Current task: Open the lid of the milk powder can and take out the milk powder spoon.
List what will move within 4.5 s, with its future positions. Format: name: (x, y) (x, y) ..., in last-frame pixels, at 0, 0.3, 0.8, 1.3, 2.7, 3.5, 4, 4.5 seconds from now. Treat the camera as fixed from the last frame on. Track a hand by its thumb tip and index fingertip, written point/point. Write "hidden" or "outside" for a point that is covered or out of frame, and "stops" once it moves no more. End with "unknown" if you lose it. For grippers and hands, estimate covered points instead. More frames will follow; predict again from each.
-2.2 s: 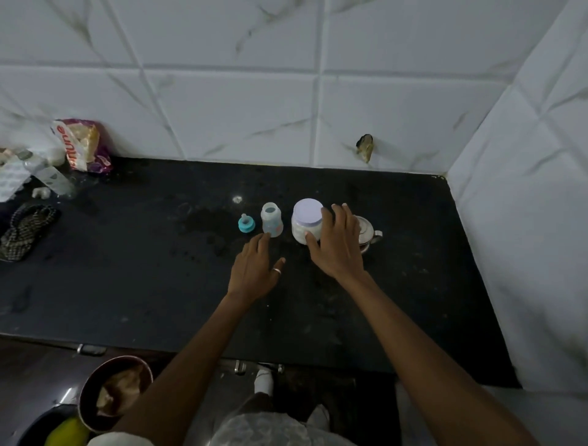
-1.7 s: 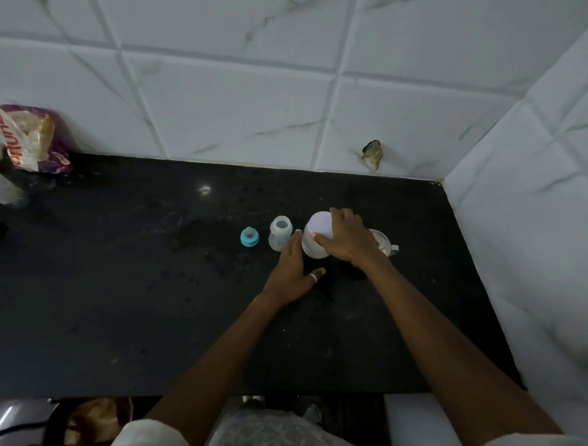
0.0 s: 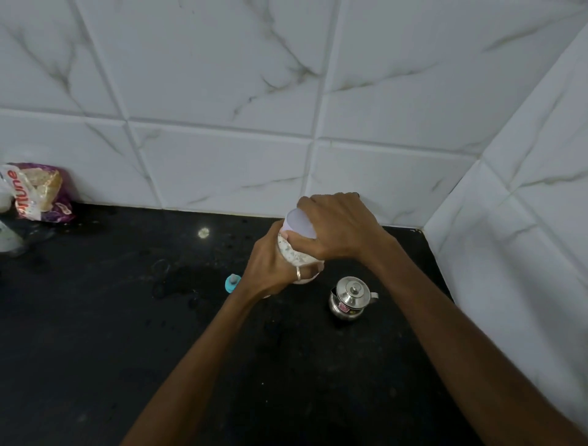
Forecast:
clear milk powder jar: (300, 258) (301, 247) (302, 245) (299, 245) (307, 286) (315, 297) stops
round lavender lid: (298, 223) (303, 227) (306, 224) (302, 224) (370, 315) (355, 371) stops
pale green measuring scoop: hidden hidden hidden hidden (314, 279) (320, 289) (324, 290) (323, 292)
left hand: (322, 270)/(304, 233) (324, 265)/(295, 220) (324, 258)/(294, 217) (320, 263)/(292, 219) (324, 315)/(299, 269) (330, 326)/(306, 278) (321, 324)/(304, 274) (324, 325)/(297, 269)
right hand: (287, 231)/(309, 213) (287, 217)/(308, 200) (291, 217)/(306, 199) (284, 216)/(302, 195) (355, 320)/(376, 294) (358, 313)/(364, 301) (327, 297)/(324, 274) (346, 308)/(336, 297)

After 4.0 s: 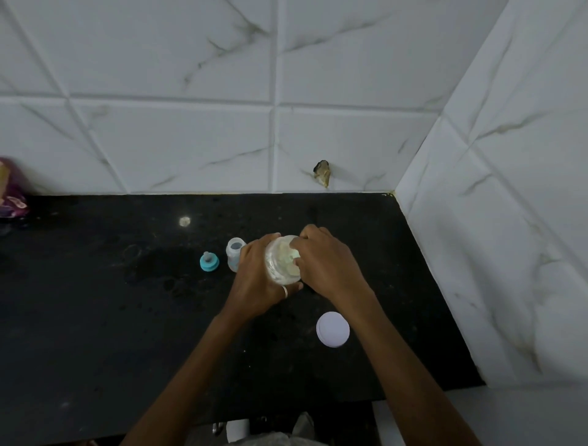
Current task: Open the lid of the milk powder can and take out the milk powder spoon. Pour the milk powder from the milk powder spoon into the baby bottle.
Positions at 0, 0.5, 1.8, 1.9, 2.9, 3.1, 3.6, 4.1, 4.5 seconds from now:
pale green measuring scoop: (292, 255) (290, 256) (296, 251) (299, 247) (312, 219) (310, 218) (284, 211) (286, 219) (281, 226)
left hand: (292, 287)/(273, 242) (295, 288)/(266, 238) (290, 280)/(268, 235) (292, 278)/(269, 236) (300, 271)/(280, 244) (301, 275)/(265, 243) (251, 285)/(229, 266) (248, 266)/(217, 239) (245, 266)/(230, 244)
right hand: (295, 261)/(291, 239) (313, 269)/(303, 259) (317, 252)/(314, 246) (320, 249)/(317, 243) (332, 225)/(331, 218) (329, 225)/(329, 217) (305, 218)/(304, 210) (309, 226)/(306, 218) (302, 234)/(299, 226)

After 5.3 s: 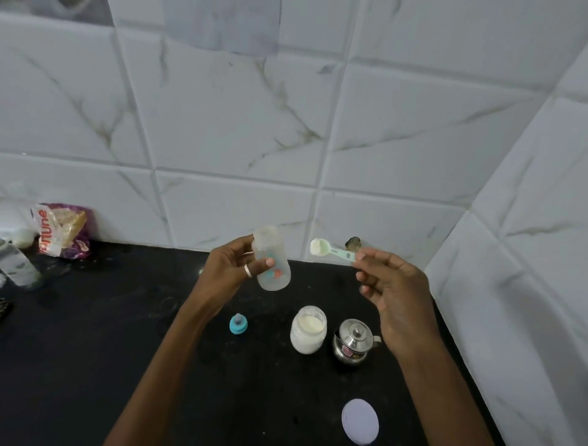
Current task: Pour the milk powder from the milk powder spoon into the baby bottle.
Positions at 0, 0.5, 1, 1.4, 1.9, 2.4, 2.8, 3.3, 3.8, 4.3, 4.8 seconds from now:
pale green measuring scoop: (331, 250) (326, 213) (315, 217) (308, 220) (303, 222) (305, 221) (321, 216) (336, 240) (324, 291) (310, 318) (310, 317)
clear baby bottle: (271, 259) (293, 261) (295, 253) (293, 252) (292, 250) (296, 249) (294, 252) (289, 261) (282, 277) (283, 285) (280, 288)
left hand: (270, 266)/(269, 242) (298, 272)/(293, 236) (303, 261)/(291, 225) (302, 258)/(289, 223) (300, 256)/(286, 222) (302, 256)/(289, 222) (302, 259)/(286, 227) (294, 270)/(279, 238) (288, 288)/(274, 259) (291, 299)/(276, 269) (286, 302)/(272, 272)
right hand: (356, 260)/(355, 254) (359, 213)/(357, 211) (344, 213)/(340, 210) (332, 219)/(330, 213) (330, 233)/(323, 223) (331, 230)/(326, 219) (350, 217)/(349, 213) (358, 250)/(357, 246) (341, 285)/(335, 284) (318, 316)/(310, 316) (316, 316)/(310, 312)

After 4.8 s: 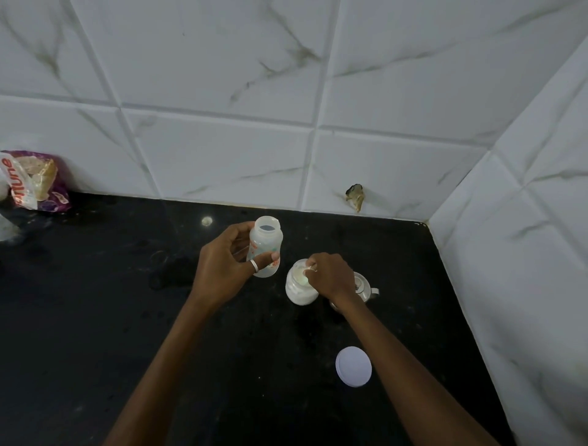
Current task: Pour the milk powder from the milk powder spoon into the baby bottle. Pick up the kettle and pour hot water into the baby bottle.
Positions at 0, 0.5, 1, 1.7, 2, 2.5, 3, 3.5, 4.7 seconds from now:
clear baby bottle: (265, 246) (282, 249) (312, 268) (315, 284) (314, 283) (308, 277) (317, 237) (300, 181) (283, 183)
small steel kettle: (360, 290) (360, 290) (360, 290) (361, 294) (363, 294) (367, 291) (408, 230) (465, 84) (369, 120)
left hand: (274, 259)/(259, 226) (293, 262)/(278, 228) (321, 282)/(307, 248) (327, 296)/(307, 263) (327, 294)/(305, 262) (318, 289)/(301, 257) (327, 249)/(308, 213) (316, 189)/(288, 146) (295, 190)/(271, 149)
right hand: (312, 270)/(306, 266) (352, 237)/(348, 236) (384, 276)/(373, 283) (369, 281)/(371, 301) (368, 277)/(363, 291) (374, 278)/(367, 289) (419, 204)/(424, 228) (485, 49)/(512, 72) (378, 50)/(382, 56)

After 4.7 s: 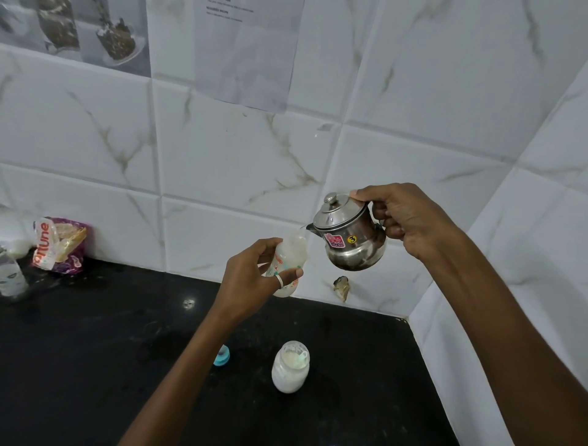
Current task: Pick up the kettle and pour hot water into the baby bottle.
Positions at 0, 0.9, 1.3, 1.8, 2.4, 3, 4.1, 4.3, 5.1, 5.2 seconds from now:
right hand: (355, 193)/(358, 196) (353, 187)/(364, 188) (352, 184)/(362, 186) (352, 185)/(363, 190) (354, 184)/(363, 191) (354, 183)/(365, 189) (356, 182)/(364, 186) stops

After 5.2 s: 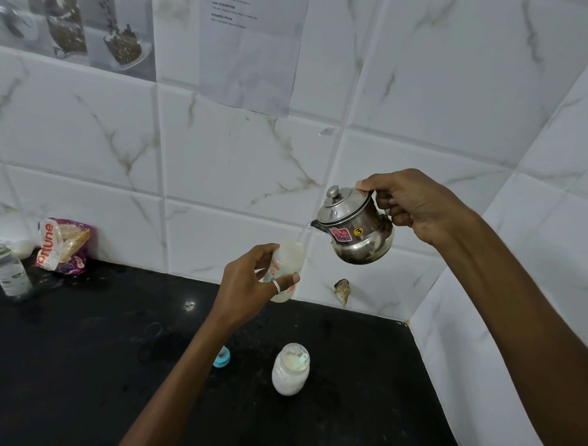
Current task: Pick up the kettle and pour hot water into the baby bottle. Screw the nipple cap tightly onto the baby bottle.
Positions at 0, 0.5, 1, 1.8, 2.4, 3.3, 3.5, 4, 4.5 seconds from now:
clear baby bottle: (286, 270) (287, 271) (289, 270) (296, 266) (300, 273) (299, 340) (301, 342) (308, 345) (312, 351)
small steel kettle: (355, 226) (355, 226) (356, 225) (349, 247) (374, 274) (361, 365) (356, 368) stops
left hand: (296, 277)/(278, 246) (296, 277)/(279, 245) (299, 275)/(281, 245) (307, 273)/(289, 242) (311, 282)/(292, 250) (310, 353)/(292, 324) (311, 354)/(292, 327) (316, 358)/(302, 330) (322, 365)/(306, 334)
right hand: (358, 185)/(367, 187) (359, 186)/(366, 191) (361, 186)/(370, 192) (375, 223)/(388, 239) (400, 254)/(405, 265) (374, 355)/(370, 359) (369, 358)/(367, 364) (370, 363)/(379, 376) (382, 359)/(382, 379)

